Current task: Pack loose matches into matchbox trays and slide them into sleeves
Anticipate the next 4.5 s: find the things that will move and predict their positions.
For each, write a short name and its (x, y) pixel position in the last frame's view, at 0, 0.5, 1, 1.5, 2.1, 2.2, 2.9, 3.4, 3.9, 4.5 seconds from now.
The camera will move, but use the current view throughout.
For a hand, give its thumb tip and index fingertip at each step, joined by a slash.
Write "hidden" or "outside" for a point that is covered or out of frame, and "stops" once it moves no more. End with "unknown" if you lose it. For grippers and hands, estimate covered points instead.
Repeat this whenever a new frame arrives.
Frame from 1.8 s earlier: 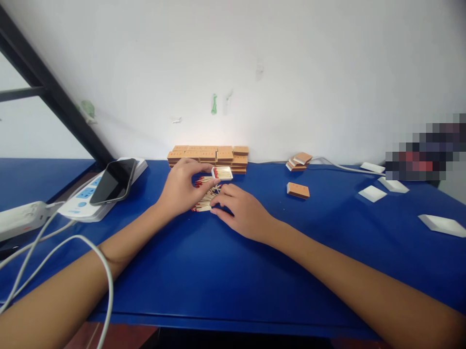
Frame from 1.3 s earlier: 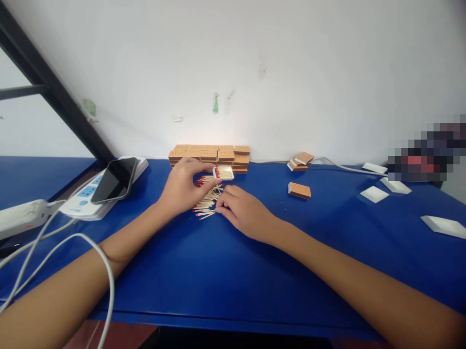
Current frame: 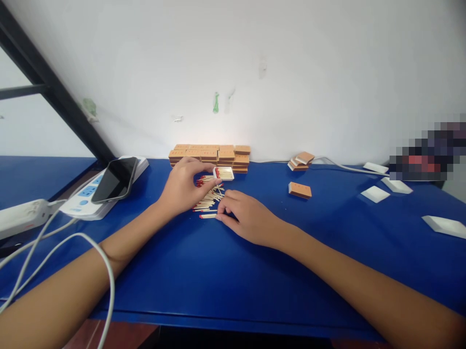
white matchbox tray: (224, 174) (224, 174) (225, 174) (225, 174) (228, 178) (231, 182) (235, 185) (233, 184) (227, 175) (231, 181)
few red-tipped matches: (209, 216) (207, 217) (208, 219) (207, 221) (230, 181) (232, 177) (234, 179) hidden hidden hidden
red-tipped match: hidden hidden hidden hidden (209, 212) (209, 212) (209, 212) (209, 212) (207, 215) (231, 181)
left hand: (220, 180)/(217, 173) (221, 181)/(218, 173) (221, 181)/(218, 173) (222, 182)/(218, 173) (224, 185)/(222, 175) (227, 189)/(225, 177) (230, 193)/(229, 180) (230, 190)/(228, 179) (223, 181)/(219, 174) (228, 188)/(225, 177)
right hand: (219, 214)/(221, 219) (215, 215)/(215, 219) (216, 216)/(219, 219) (215, 218)/(217, 219) (237, 182)/(239, 186) (242, 178)/(243, 181) (242, 179)/(242, 183) (242, 178)/(241, 183) (214, 213)/(217, 215) (240, 180)/(241, 184)

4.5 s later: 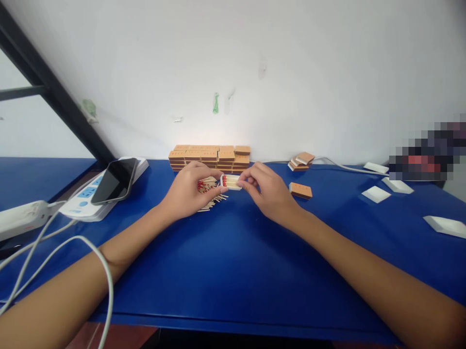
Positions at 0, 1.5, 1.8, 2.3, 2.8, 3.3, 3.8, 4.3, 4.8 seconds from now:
white matchbox tray: (232, 181) (223, 172) (226, 178) (225, 175) (222, 171) (221, 171) (221, 172) (222, 175) (232, 185)
red-tipped match: hidden (206, 219) (231, 175) hidden hidden hidden hidden hidden hidden
few red-tipped matches: hidden hidden hidden hidden hidden (206, 211) (224, 207) (232, 192) (235, 180)
left hand: (228, 189)/(225, 177) (219, 179)/(215, 172) (223, 185)/(220, 175) (223, 182)/(218, 174) (220, 177)/(216, 170) (218, 177)/(215, 169) (218, 179)/(215, 173) (219, 182)/(216, 174) (228, 191)/(227, 180)
right hand: (241, 181)/(242, 185) (214, 209)/(216, 215) (241, 175)/(241, 178) (236, 180)/(235, 185) (213, 208)/(213, 210) (215, 207)/(218, 212) (232, 204)/(235, 208) (241, 189)/(243, 195) (245, 181)/(246, 185)

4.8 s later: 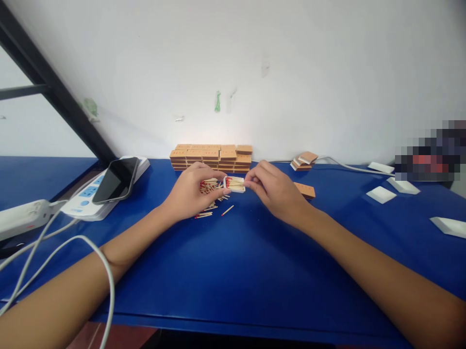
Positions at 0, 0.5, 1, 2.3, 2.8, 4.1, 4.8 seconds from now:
white matchbox tray: (234, 184) (238, 188) (244, 203) (240, 190) (238, 188) (238, 189) (237, 185)
closed orange matchbox: (306, 191) (306, 191) (306, 191) (300, 190) (284, 188) (245, 148) (245, 148)
left hand: (229, 191)/(229, 179) (233, 195)/(232, 182) (241, 211)/(243, 198) (236, 199)/(234, 189) (233, 195)/(230, 185) (235, 197)/(231, 186) (232, 193)/(228, 183)
right hand: (247, 180)/(248, 185) (246, 181)/(243, 184) (240, 192)/(242, 196) (303, 202)/(307, 192) (287, 197)/(286, 188) (276, 150)/(277, 152) (315, 161)/(309, 160)

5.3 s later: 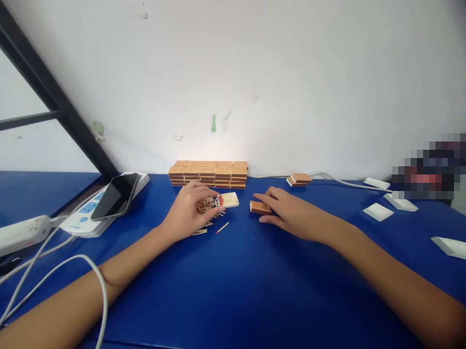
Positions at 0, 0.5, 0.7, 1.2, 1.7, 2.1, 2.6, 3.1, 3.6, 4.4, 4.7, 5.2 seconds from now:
orange matchbox sleeve: (261, 207) (253, 204) (252, 204) (250, 205) (238, 226) (246, 200) (239, 162) stops
white matchbox tray: (378, 211) (378, 211) (378, 211) (378, 211) (378, 211) (378, 211) (378, 211) (373, 208) (370, 205) (248, 159) (250, 157) (253, 164)
left hand: (224, 209)/(221, 198) (226, 210)/(223, 199) (226, 210)/(224, 200) (228, 215)/(228, 201) (236, 243)/(234, 211) (227, 212)/(226, 197) (214, 198)/(215, 190) (205, 189)/(205, 187) (211, 196)/(213, 192) (324, 336)/(309, 287) unknown
right hand: (260, 214)/(253, 200) (252, 213)/(251, 202) (251, 213)/(249, 202) (249, 215)/(246, 200) (239, 236)/(229, 220) (244, 206)/(242, 193) (247, 160)/(248, 161) (308, 187)/(312, 190) (352, 205)/(370, 197) (240, 164)/(250, 158) (241, 157)/(250, 155) (242, 164)/(252, 162)

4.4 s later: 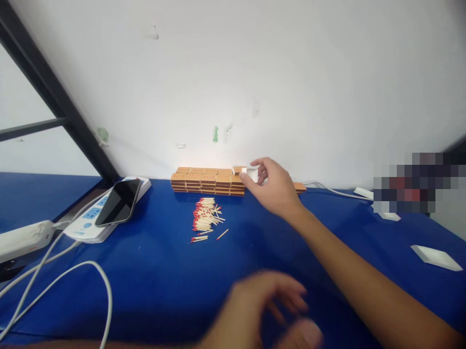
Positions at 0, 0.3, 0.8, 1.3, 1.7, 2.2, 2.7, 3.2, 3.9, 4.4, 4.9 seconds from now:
white matchbox tray: (250, 174) (252, 173) (255, 179) (246, 207) (226, 222) (202, 198) (203, 202) (204, 204) (204, 205) (205, 205) (205, 208)
few red-tipped matches: hidden hidden hidden hidden hidden (200, 238) (199, 241) (199, 241) (200, 242) (199, 242) (213, 218)
right hand: (242, 175)/(251, 170) (242, 168)/(251, 166) (243, 174)/(252, 172) (235, 199)/(244, 199) (218, 211)/(228, 206) (228, 235)/(231, 237) (207, 241)/(210, 246) (207, 240)/(207, 243) (208, 241)/(209, 244) (208, 241)/(207, 244) (221, 220)/(223, 225)

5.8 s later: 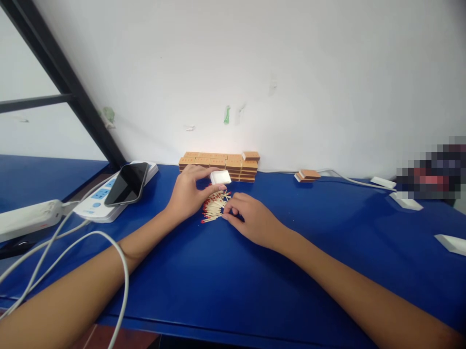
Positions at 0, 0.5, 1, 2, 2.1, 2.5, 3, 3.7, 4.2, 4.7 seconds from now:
white matchbox tray: (221, 177) (222, 178) (221, 179) (221, 180) (221, 182) (234, 195) (230, 188) (223, 181) (221, 182) (232, 195)
few red-tipped matches: hidden (209, 221) (208, 222) (213, 223) (216, 217) (233, 189) hidden hidden hidden hidden
few red-tipped matches: hidden hidden hidden hidden hidden hidden hidden (214, 215) (223, 205) (231, 196)
left hand: (224, 186)/(221, 170) (225, 186)/(222, 170) (225, 188)/(222, 172) (224, 190)/(222, 173) (225, 189)/(222, 174) (237, 208)/(235, 186) (233, 200)/(231, 181) (227, 188)/(223, 175) (225, 191)/(222, 175) (237, 209)/(235, 186)
right hand: (227, 214)/(227, 218) (217, 220)/(217, 224) (216, 220)/(217, 223) (219, 219)/(223, 224) (225, 213)/(228, 218) (242, 190)/(243, 195) (240, 193)/(239, 198) (224, 214)/(224, 218) (232, 205)/(234, 210) (240, 193)/(240, 196)

